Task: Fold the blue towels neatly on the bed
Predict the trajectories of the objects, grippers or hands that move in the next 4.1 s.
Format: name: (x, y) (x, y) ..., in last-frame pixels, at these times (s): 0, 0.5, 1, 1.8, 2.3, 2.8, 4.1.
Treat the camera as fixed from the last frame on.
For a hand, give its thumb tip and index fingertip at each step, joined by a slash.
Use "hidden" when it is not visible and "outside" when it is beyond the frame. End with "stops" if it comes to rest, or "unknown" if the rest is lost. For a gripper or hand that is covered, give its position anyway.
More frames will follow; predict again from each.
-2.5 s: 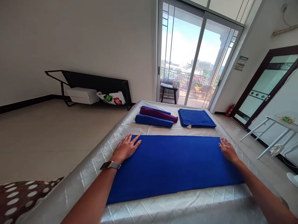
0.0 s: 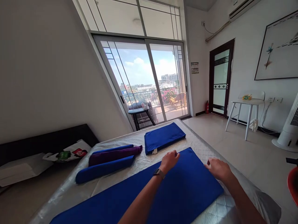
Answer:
blue towel: (158, 196) (154, 196) (149, 198) (123, 220) (129, 222) outside (100, 201)
right hand: (207, 165)/(207, 167) (219, 188)/(217, 189) (207, 193)/(202, 196) outside outside outside/(31, 213) (80, 158)/(103, 142)

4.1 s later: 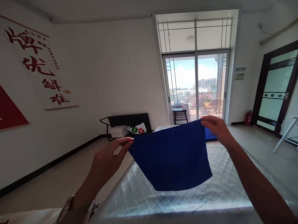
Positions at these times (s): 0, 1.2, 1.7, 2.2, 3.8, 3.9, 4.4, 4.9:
blue towel: (171, 156) (190, 180) (195, 195) (210, 203) (187, 172) (186, 174) (187, 173) (188, 170)
left hand: (133, 143)/(132, 141) (140, 151)/(138, 150) unknown
right hand: (200, 122)/(199, 119) (240, 144)/(231, 140) (254, 164)/(247, 160) (264, 175)/(255, 168) unknown

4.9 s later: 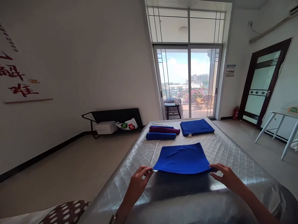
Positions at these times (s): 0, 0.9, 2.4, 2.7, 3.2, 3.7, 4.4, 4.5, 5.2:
blue towel: (182, 159) (186, 186) (180, 163) stops
left hand: (153, 169)/(153, 169) (144, 143)/(143, 143) (153, 189)/(156, 190) (153, 190)/(156, 191) (177, 171)/(180, 168) (178, 167)/(174, 159) (165, 166)/(158, 161) (175, 159)/(168, 154) (169, 151)/(164, 147)
right hand: (211, 172)/(207, 167) (218, 138)/(214, 138) (212, 178)/(208, 180) (203, 164)/(201, 168) (193, 162)/(195, 154) (195, 161)/(197, 153) (191, 147)/(193, 142) stops

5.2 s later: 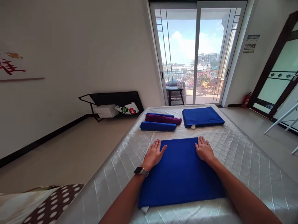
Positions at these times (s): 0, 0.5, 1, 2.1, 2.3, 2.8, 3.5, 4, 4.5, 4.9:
left hand: (167, 146)/(162, 140) (163, 147)/(158, 141) (201, 147)/(199, 139) (165, 145)/(159, 140) (164, 145)/(159, 139) (199, 147)/(198, 139) (168, 145)/(163, 140) (169, 145)/(163, 140) (166, 146)/(162, 140) (168, 144)/(164, 139)

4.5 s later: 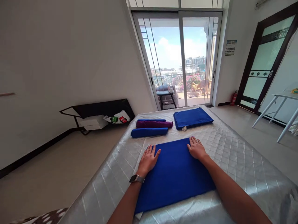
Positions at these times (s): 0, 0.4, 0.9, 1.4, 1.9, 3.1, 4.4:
left hand: (159, 150)/(154, 145) (161, 148)/(156, 143) (186, 146)/(184, 141) (159, 151)/(154, 146) (161, 149)/(155, 145) (175, 156)/(173, 148) (156, 157)/(151, 151)

